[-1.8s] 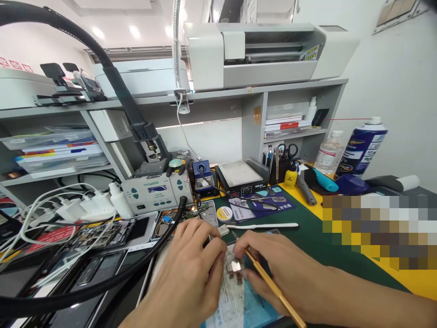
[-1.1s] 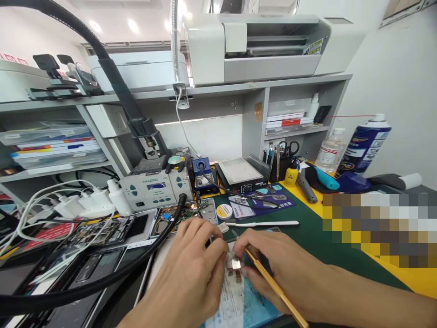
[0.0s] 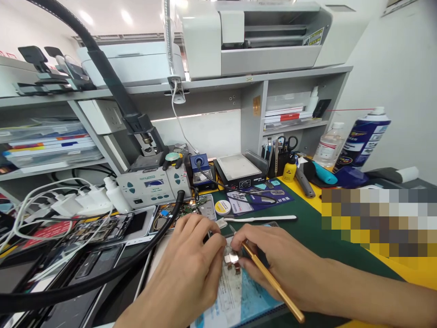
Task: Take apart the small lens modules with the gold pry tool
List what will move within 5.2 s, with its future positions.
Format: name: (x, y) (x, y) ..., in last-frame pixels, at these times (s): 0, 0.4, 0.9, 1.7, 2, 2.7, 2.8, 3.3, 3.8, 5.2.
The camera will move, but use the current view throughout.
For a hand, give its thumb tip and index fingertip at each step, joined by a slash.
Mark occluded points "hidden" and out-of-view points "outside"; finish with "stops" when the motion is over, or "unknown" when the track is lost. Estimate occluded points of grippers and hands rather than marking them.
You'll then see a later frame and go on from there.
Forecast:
left hand: (218, 246)/(227, 253) (220, 246)/(228, 253) (222, 245)/(230, 252) (222, 247)/(228, 255) (223, 248)/(231, 252) (225, 251)/(229, 259) (225, 250)/(230, 257) (224, 251)/(232, 257) (224, 250)/(231, 258) (228, 251)/(235, 254)
right hand: (247, 258)/(239, 256) (247, 259)/(240, 256) (247, 259)/(239, 252) (245, 256)/(240, 253) (245, 256)/(242, 252) (246, 257)/(241, 252) (246, 258)/(242, 253) (241, 251)/(238, 249) (242, 254)/(237, 248) (248, 260)/(242, 252)

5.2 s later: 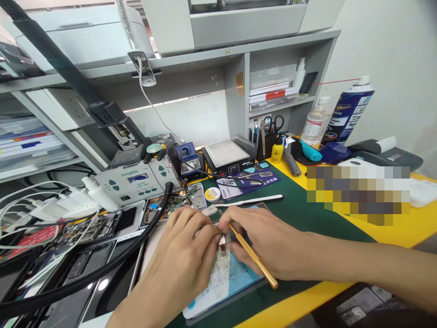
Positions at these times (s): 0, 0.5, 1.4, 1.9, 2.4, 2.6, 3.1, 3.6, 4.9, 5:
gold pry tool: (250, 251) (251, 251) (250, 251) (249, 252) (251, 249) (250, 247) (250, 240) (250, 239) (251, 230) (251, 229)
left hand: (215, 235)/(222, 237) (216, 236)/(222, 240) (216, 237)/(221, 240) (215, 236)/(221, 241) (213, 234)/(220, 238) (214, 235)/(221, 235) (211, 230)/(218, 232) (211, 229)/(218, 232) (208, 225)/(212, 218) (206, 225)/(210, 217)
right hand: (234, 242)/(229, 235) (233, 239)/(229, 235) (233, 240)/(229, 236) (231, 243)/(227, 235) (227, 236)/(225, 230) (226, 231)/(226, 227) (223, 230)/(227, 227) (223, 230)/(226, 227) (222, 220)/(221, 218) (222, 219)/(221, 217)

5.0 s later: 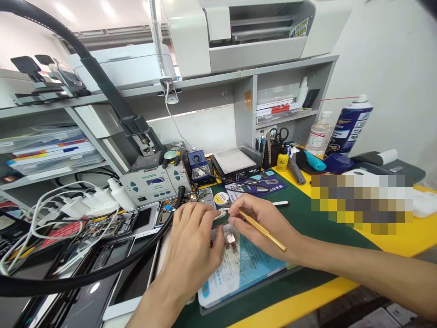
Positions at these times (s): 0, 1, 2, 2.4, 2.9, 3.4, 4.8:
gold pry tool: (259, 229) (260, 232) (262, 237) (263, 238) (263, 238) (263, 241) (265, 244)
left hand: (219, 224)/(222, 217) (199, 222)/(206, 208) (200, 221)/(199, 211) (199, 221)/(198, 210) (199, 223)/(197, 211) (201, 218)/(199, 213) (203, 243)/(189, 248)
right hand: (233, 219)/(232, 217) (234, 223)/(233, 221) (234, 228)/(235, 225) (234, 231)/(235, 228) stops

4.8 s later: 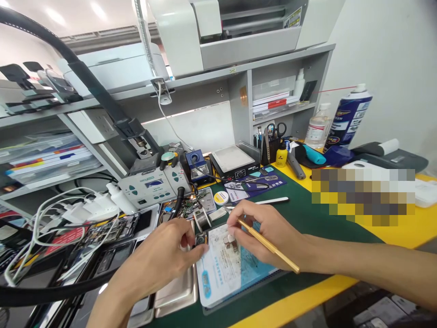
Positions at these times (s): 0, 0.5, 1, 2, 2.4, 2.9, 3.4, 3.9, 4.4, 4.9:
gold pry tool: (265, 242) (265, 241) (261, 237) (258, 234) (258, 232) (260, 227) (260, 224) (259, 230) (260, 230) (265, 229)
left hand: (204, 243)/(190, 249) (214, 234)/(222, 230) (219, 234)/(220, 243) (218, 235)/(222, 241) (217, 232)/(221, 242) (214, 232)/(219, 240) (214, 232)/(219, 239) (215, 232)/(220, 237) (217, 233)/(220, 239) (218, 233)/(222, 242)
right hand: (235, 232)/(234, 230) (234, 233)/(233, 229) (233, 231)/(234, 228) (232, 229)/(231, 226) (232, 228)/(229, 223) (233, 227)/(231, 222) (230, 225)/(230, 220) (233, 227)/(230, 223) (233, 226)/(232, 223) (235, 222)/(234, 219)

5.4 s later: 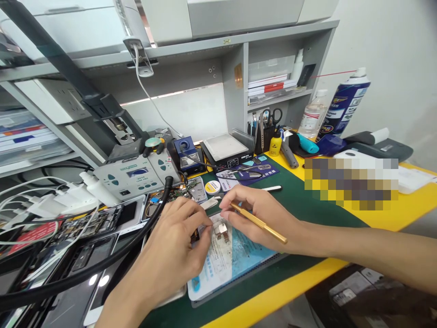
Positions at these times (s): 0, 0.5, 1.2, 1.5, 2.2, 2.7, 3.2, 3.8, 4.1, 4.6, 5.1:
gold pry tool: (255, 220) (255, 221) (253, 226) (252, 226) (252, 226) (260, 216) (261, 179) (249, 189) stops
right hand: (227, 215)/(224, 212) (227, 217)/(224, 214) (225, 219)/(222, 220) (225, 221)/(222, 219) (225, 221)/(221, 217) (226, 213)/(225, 211) (227, 196)/(227, 210) (224, 209)/(229, 220) stops

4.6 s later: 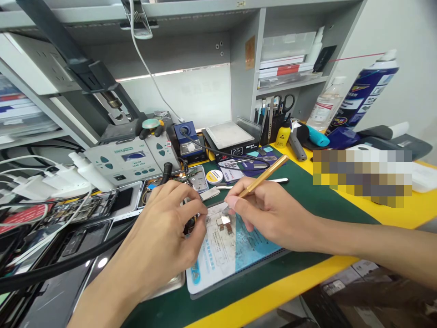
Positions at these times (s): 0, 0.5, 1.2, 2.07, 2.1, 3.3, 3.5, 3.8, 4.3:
left hand: (204, 214)/(208, 221) (204, 216)/(208, 223) (210, 214)/(217, 216) (211, 215)/(225, 213) stops

